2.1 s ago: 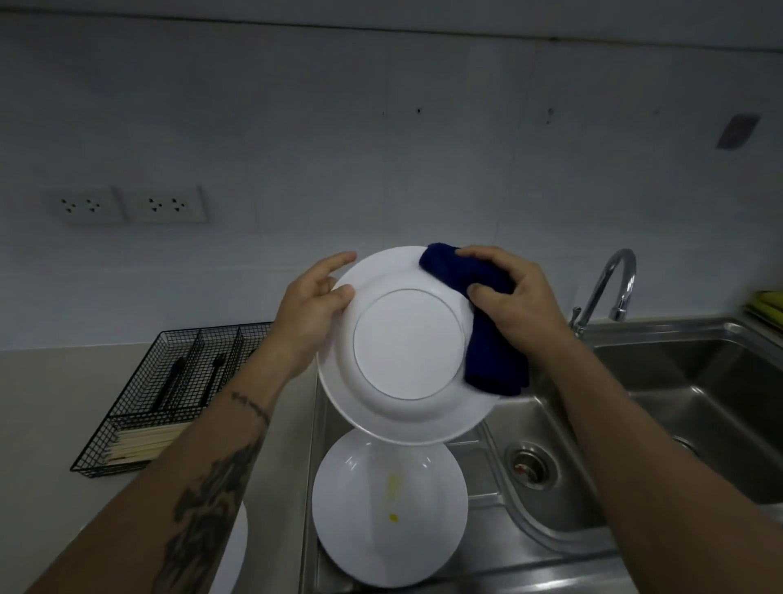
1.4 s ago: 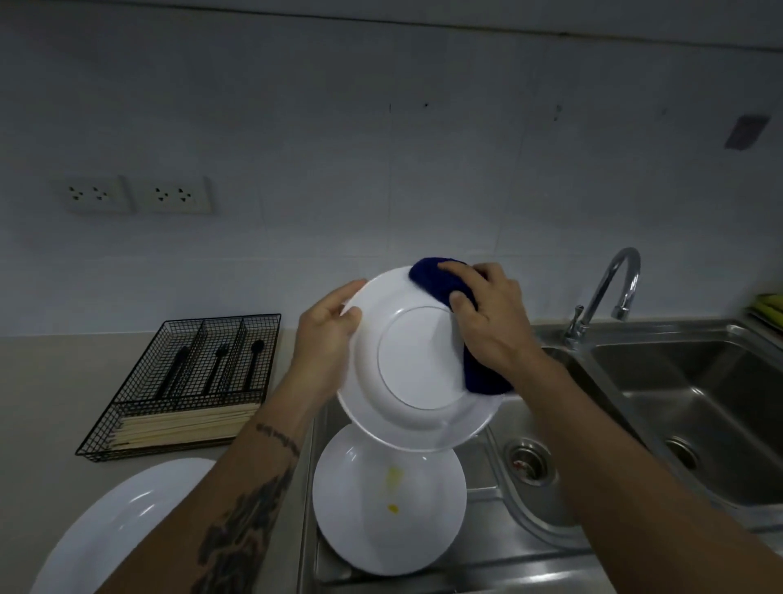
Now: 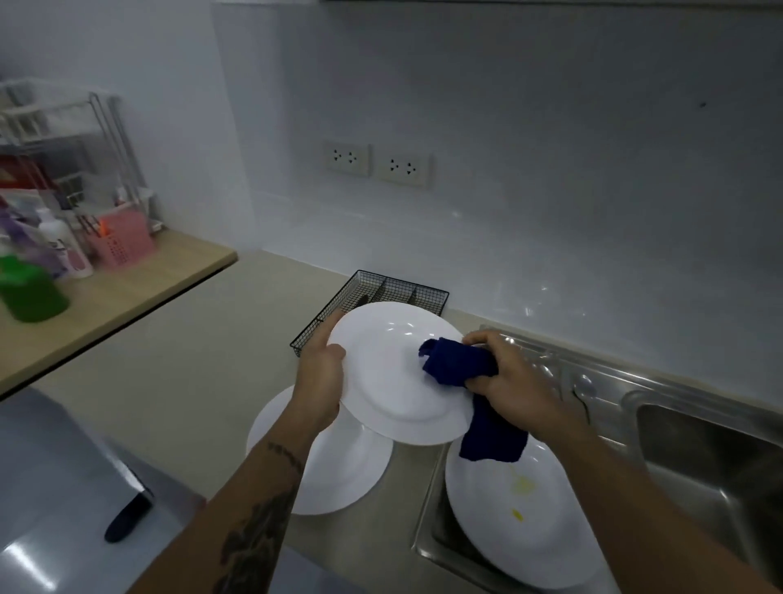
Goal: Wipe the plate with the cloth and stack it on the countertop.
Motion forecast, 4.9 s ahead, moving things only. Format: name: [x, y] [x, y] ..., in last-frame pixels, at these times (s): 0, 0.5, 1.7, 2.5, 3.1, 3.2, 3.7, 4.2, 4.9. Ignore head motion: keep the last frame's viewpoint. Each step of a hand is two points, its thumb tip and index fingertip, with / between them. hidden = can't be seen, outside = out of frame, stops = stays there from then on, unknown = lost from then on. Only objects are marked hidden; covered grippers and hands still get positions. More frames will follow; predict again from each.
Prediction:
dark blue cloth: [480, 394] [387, 411] [474, 422] [618, 510] [599, 510] [597, 513] [606, 542] [599, 538] [596, 522]
white round plate: [404, 372] [308, 431] [321, 428] stops
white round plate: [524, 505] [524, 505] [524, 505] [530, 499] [524, 498] [524, 497] [524, 505] [519, 500] [523, 475]
left hand: [339, 354]/[344, 313] [231, 430]/[232, 397] [324, 397]/[323, 374] [463, 466]/[451, 445] [461, 457]/[447, 437] [469, 454]/[453, 433] [478, 461]/[466, 423] [480, 450]/[469, 408] [478, 427]/[497, 392]
right hand: [469, 381]/[459, 346] [385, 379]/[382, 367] [477, 376]/[461, 383] [613, 487]/[604, 461] [593, 489]/[590, 464] [590, 489]/[590, 465] [609, 520]/[613, 495] [601, 516]/[608, 491] [601, 496]/[610, 472]

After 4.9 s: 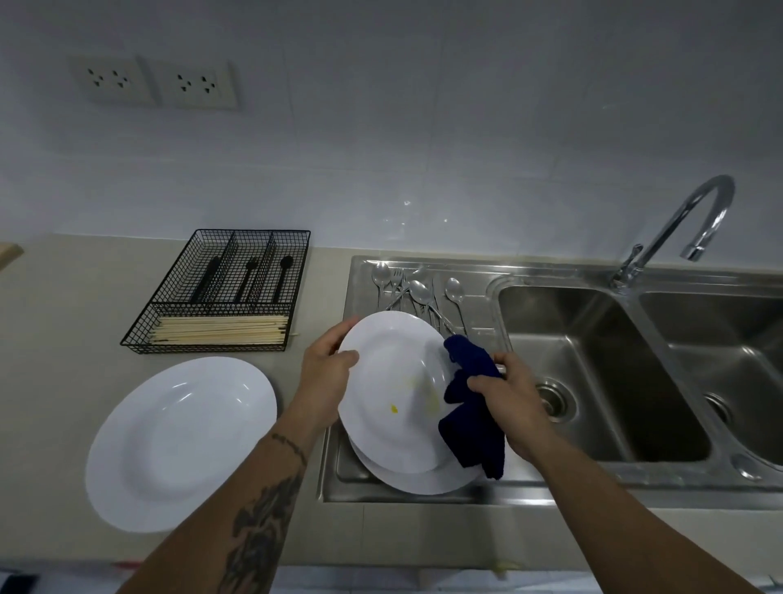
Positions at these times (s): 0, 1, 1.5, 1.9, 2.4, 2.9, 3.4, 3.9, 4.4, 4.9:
dark blue cloth: [471, 407] [395, 303] [426, 176] [463, 226] [469, 242] [445, 219] [510, 267] [481, 286] [430, 274] [442, 268]
white round plate: [404, 392] [443, 302] [446, 257] [401, 237] [390, 236] [450, 292] [434, 295] [428, 306] [428, 274] [445, 274]
left hand: [355, 363]/[365, 322] [365, 257]/[377, 229] [377, 195]/[397, 160] [324, 183]/[332, 150] [314, 201]/[313, 161] [383, 204]/[406, 165] [368, 221]/[389, 187] [351, 232]/[369, 203] [342, 209]/[354, 181] [359, 213]/[378, 183]
right hand: [471, 384]/[475, 360] [409, 341]/[390, 303] [419, 221]/[435, 156] [456, 198]/[488, 153] [463, 205]/[481, 175] [435, 204]/[444, 147] [487, 231]/[493, 204] [489, 262]/[514, 220] [461, 313]/[438, 275] [467, 323]/[457, 268]

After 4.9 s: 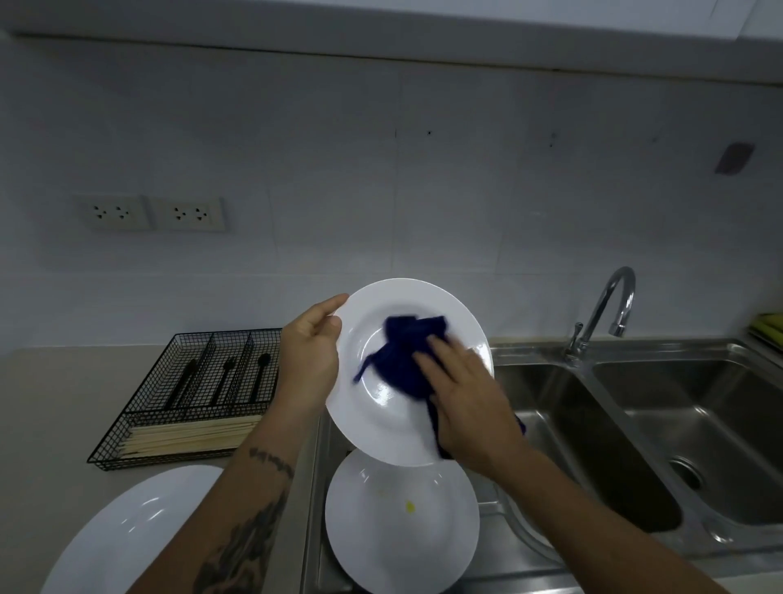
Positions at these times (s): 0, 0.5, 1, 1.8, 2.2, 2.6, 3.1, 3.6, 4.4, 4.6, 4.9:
dark blue cloth: [409, 360] [451, 350] [445, 337] [440, 368] [448, 344] [409, 306] [460, 345] [431, 317] [423, 325] [405, 314] [447, 373]
white round plate: [407, 371] [405, 375] [407, 363] [392, 335] [420, 368] [426, 377] [395, 361] [403, 371] [402, 370] [391, 358] [394, 372]
left hand: [334, 319]/[349, 296] [345, 316]/[359, 290] [358, 326]/[343, 306] [358, 327]/[371, 297] [359, 330]/[369, 304] [364, 324]/[379, 299] [321, 323]/[334, 294] [335, 321]/[348, 298] [329, 342]/[340, 310] [320, 337]/[325, 307] [328, 374]/[329, 337]
right hand: [435, 409]/[422, 359] [452, 326]/[467, 282] [452, 342]/[456, 301] [445, 356]/[449, 314] [460, 312]/[455, 288] [395, 324]/[406, 270] [449, 302]/[449, 272] [435, 333]/[440, 285] [411, 346]/[410, 299] [402, 331]/[404, 282] [440, 348]/[453, 308]

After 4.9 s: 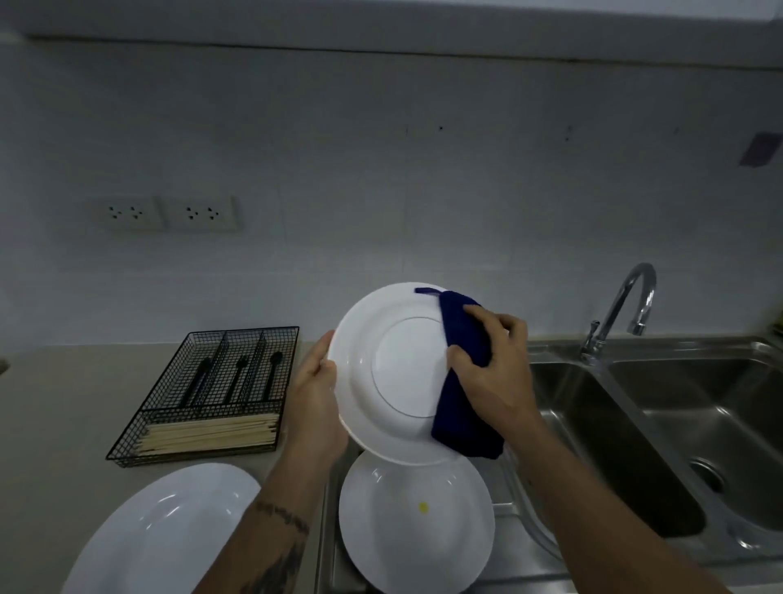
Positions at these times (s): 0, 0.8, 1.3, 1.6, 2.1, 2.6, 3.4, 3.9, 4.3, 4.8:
dark blue cloth: [461, 374] [473, 360] [456, 386] [430, 371] [444, 409] [373, 365] [271, 473] [256, 499] [278, 499] [370, 469]
white round plate: [407, 372] [412, 342] [390, 361] [377, 335] [390, 379] [370, 384] [141, 548] [144, 573] [168, 565] [157, 560]
left hand: [341, 374]/[341, 336] [343, 326]/[352, 293] [356, 334]/[376, 315] [338, 312]/[317, 295] [333, 362]/[332, 319] [299, 365]/[306, 331] [52, 588]/[56, 545] outside/[64, 565] outside/[54, 572] [230, 477]/[227, 446]
right hand: [454, 348]/[468, 307] [480, 341]/[480, 305] [442, 348]/[436, 337] [433, 351]/[422, 334] [430, 376]/[433, 343] [375, 408]/[370, 356] [274, 463]/[244, 436] [270, 508]/[236, 471] [290, 506]/[260, 467] [379, 453]/[359, 419]

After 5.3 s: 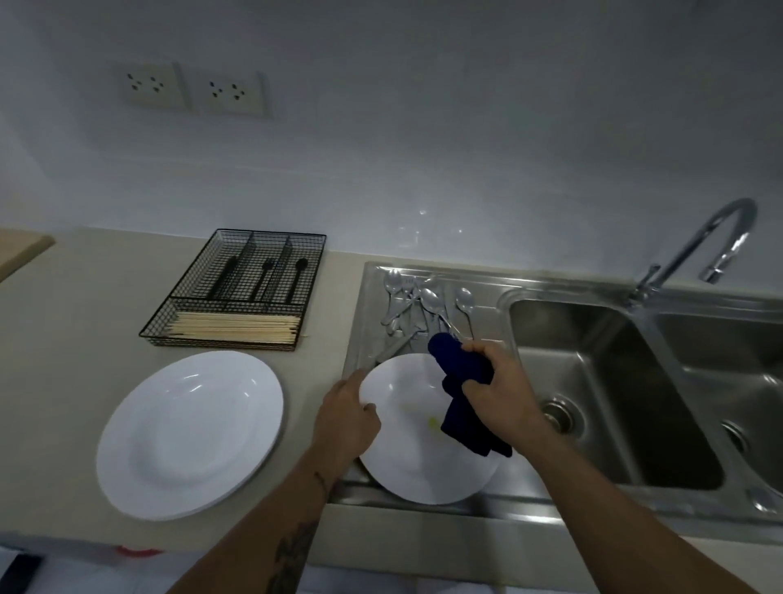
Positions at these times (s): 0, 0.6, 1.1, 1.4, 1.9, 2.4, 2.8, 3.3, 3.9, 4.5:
dark blue cloth: [465, 394] [465, 400] [452, 316] [414, 306] [436, 228] [467, 283] [461, 263] [494, 300] [486, 293] [485, 283]
white round plate: [428, 429] [425, 419] [437, 342] [453, 326] [455, 325] [407, 314] [424, 320] [413, 332] [391, 267] [426, 332]
left hand: [370, 405]/[369, 370] [363, 378]/[379, 341] [360, 303]/[382, 268] [376, 278]/[392, 245] [384, 249]/[411, 215] [327, 255]/[336, 221] [366, 220]/[393, 195] [361, 235]/[383, 211] [305, 229]/[309, 197] [373, 245]/[398, 215]
right hand: [469, 385]/[462, 349] [469, 394]/[463, 357] [457, 359]/[451, 314] [413, 349]/[401, 294] [432, 278]/[439, 215] [454, 258]/[476, 213] [437, 236]/[445, 185] [463, 273]/[467, 246] [467, 271]/[472, 239] [463, 253]/[466, 208]

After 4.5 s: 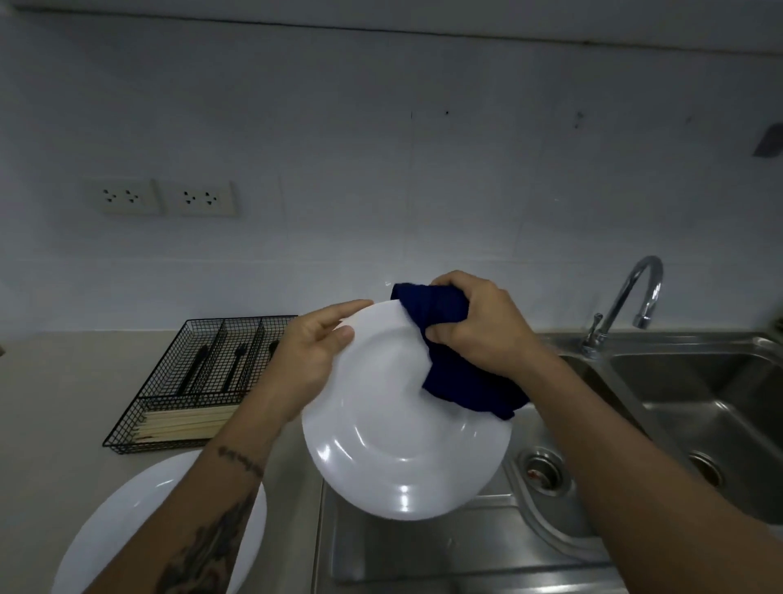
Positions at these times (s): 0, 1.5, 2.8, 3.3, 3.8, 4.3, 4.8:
dark blue cloth: [453, 355] [458, 364] [435, 337] [436, 348] [437, 310] [487, 356] [468, 323]
white round plate: [406, 409] [398, 394] [431, 376] [425, 389] [429, 385] [417, 379] [430, 398]
left hand: [349, 331]/[369, 303] [346, 340]/[360, 310] [387, 339]/[402, 297] [372, 348]/[384, 311] [373, 336]/[384, 301] [337, 346]/[339, 307] [358, 328]/[377, 297]
right hand: [430, 330]/[428, 291] [452, 333]/[462, 296] [437, 310]/[460, 287] [450, 331]/[443, 294] [452, 317]/[434, 276] [487, 346]/[471, 303] [468, 313]/[441, 273]

